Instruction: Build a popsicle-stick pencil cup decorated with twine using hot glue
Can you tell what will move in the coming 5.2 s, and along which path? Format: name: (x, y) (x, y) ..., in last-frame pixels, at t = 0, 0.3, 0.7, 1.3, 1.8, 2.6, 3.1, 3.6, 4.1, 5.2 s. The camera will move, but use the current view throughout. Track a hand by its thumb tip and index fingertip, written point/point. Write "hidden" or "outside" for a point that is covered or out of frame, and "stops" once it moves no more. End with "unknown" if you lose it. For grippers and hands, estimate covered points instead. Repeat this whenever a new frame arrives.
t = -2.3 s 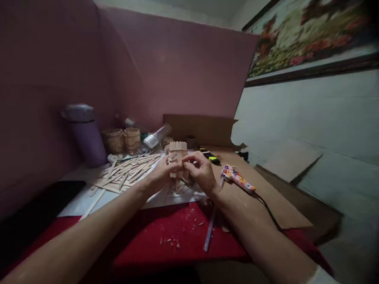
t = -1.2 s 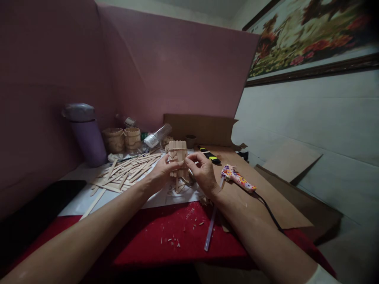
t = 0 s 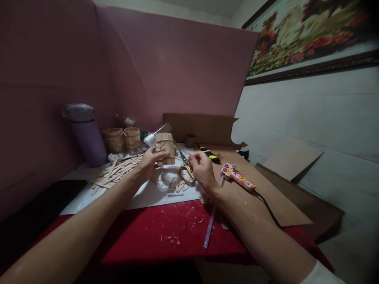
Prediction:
floral hot glue gun: (236, 177) (236, 177) (236, 177) (236, 177) (236, 177) (236, 177) (236, 177) (234, 174) (231, 172) (238, 155)
thin wooden strip: (194, 159) (194, 159) (197, 154) (197, 153) (197, 153) (197, 152) (197, 153) (202, 151) stops
small wooden sliver: hidden hidden hidden hidden hidden hidden (181, 163) (183, 161) (195, 179) hidden
left hand: (173, 153)/(165, 148) (175, 164)/(166, 150) (163, 155)/(156, 139) (190, 161)/(185, 167) (188, 161)/(184, 166) (189, 161)/(183, 167) (189, 162)/(183, 169) (188, 159)/(182, 165) (200, 181)/(194, 185) (174, 171)/(175, 174)
right hand: (188, 153)/(190, 159) (187, 154)/(190, 160) (186, 155)/(189, 161) (184, 155)/(187, 163) (184, 158)/(186, 164) (184, 158)/(186, 165) (182, 158)/(186, 166) (208, 152)/(205, 154) (233, 179)/(229, 174) (227, 163)/(230, 166)

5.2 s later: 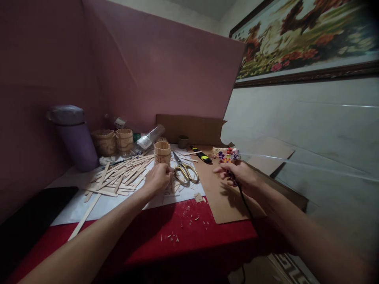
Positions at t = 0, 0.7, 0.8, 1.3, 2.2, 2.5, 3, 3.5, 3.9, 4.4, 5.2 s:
popsicle-stick cup with twine: (162, 155) (162, 155) (163, 155) (163, 150) (167, 150) stops
floral hot glue gun: (229, 158) (189, 149) (189, 153) (192, 157) stops
left hand: (170, 174)/(171, 177) (163, 152)/(150, 146) (168, 160)/(158, 147) (173, 164)/(162, 151) (172, 162)/(168, 153) stops
right hand: (219, 165)/(221, 168) (183, 157)/(188, 168) (184, 160)/(188, 171) (185, 166)/(190, 177) (185, 167)/(194, 180) stops

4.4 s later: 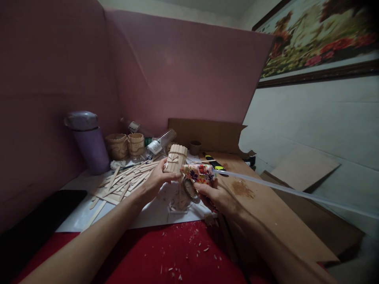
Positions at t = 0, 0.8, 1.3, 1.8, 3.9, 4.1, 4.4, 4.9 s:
popsicle-stick cup with twine: (176, 160) (176, 160) (176, 160) (177, 161) (167, 155) (161, 152) (152, 148) (155, 150)
floral hot glue gun: (201, 174) (201, 174) (201, 173) (203, 173) (248, 182) (238, 187) (241, 190) (246, 196)
left hand: (181, 174)/(177, 160) (180, 174)/(177, 161) (181, 173)/(176, 161) (182, 173)/(178, 163) (175, 161)/(169, 157) (168, 157)/(164, 153) (160, 153)/(155, 148) (164, 155)/(158, 152)
right hand: (194, 183)/(205, 199) (194, 183)/(205, 202) (194, 182)/(205, 201) (195, 180)/(203, 198) (248, 187)/(248, 187) (243, 194)/(239, 186) (216, 186)/(213, 191) (182, 191)/(178, 194)

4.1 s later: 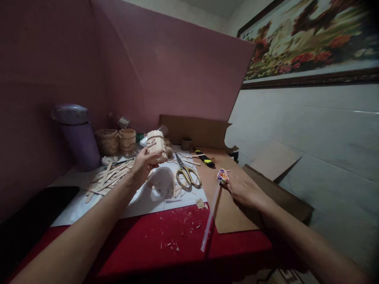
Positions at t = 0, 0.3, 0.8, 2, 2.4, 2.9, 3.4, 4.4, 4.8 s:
popsicle-stick cup with twine: (156, 147) (147, 144) (151, 146) (174, 155) (175, 156) (175, 156) (175, 156) (172, 153) (171, 152)
floral hot glue gun: (224, 177) (226, 179) (231, 183) stops
left hand: (164, 152)/(158, 148) (156, 148)/(149, 144) (159, 150)/(153, 147) (179, 166)/(176, 159) (181, 167)/(177, 159) (181, 168)/(177, 159) (180, 166)/(177, 158) (179, 164)/(175, 154) (178, 166)/(175, 152)
right hand: (228, 183)/(225, 177) (206, 177)/(203, 181) (175, 183)/(172, 186) (180, 157)/(182, 161) (181, 159)/(182, 163) (181, 160)/(182, 163) (187, 156)/(186, 159) (182, 169)/(176, 160) (184, 167)/(177, 157)

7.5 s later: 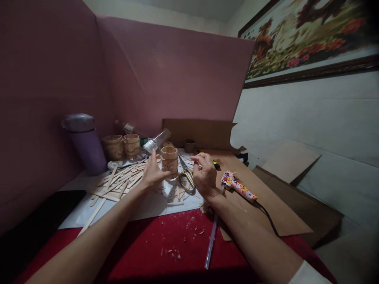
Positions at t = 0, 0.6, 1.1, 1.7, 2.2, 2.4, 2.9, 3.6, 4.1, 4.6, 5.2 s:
small wooden sliver: hidden hidden hidden hidden hidden hidden hidden (178, 178) (179, 172) (169, 156) (157, 154)
left hand: (173, 172)/(158, 148) (175, 160)/(162, 143) (149, 145)/(143, 145) (148, 147)/(149, 150) (167, 177)/(165, 179) (162, 185)/(164, 186) (174, 189)/(176, 192) (180, 182)/(175, 185) (182, 178)/(179, 178) (171, 157)/(168, 160) (162, 153)/(159, 156)
right hand: (197, 163)/(189, 159) (196, 165)/(188, 163) (195, 162)/(191, 160) (191, 161)/(192, 165) (194, 158)/(193, 167) (194, 158)/(192, 168) (191, 159)/(190, 168) (188, 161)/(188, 171) (179, 171)/(182, 179) (178, 155)/(171, 151) (174, 148)/(176, 151)

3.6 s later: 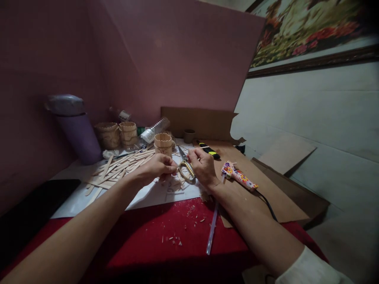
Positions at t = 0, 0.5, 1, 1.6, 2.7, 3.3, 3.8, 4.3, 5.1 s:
popsicle-stick cup with twine: (163, 148) (163, 148) (163, 148) (166, 146) (178, 153) stops
small wooden sliver: (178, 167) (179, 161) (168, 144) (155, 141) (174, 155) (175, 156) (167, 150) (175, 150) (177, 154)
left hand: (180, 171)/(175, 174) (182, 167)/(179, 167) (171, 145)/(167, 148) (160, 141)/(158, 144) (175, 157)/(174, 157) (174, 158)/(174, 158) (173, 148)/(172, 144) (174, 154)/(177, 151) (174, 157)/(177, 156)
right hand: (189, 150)/(188, 160) (179, 160)/(182, 168) (177, 144)/(170, 140) (173, 136)/(176, 139) (184, 141)/(187, 148) (185, 140)/(187, 148) stops

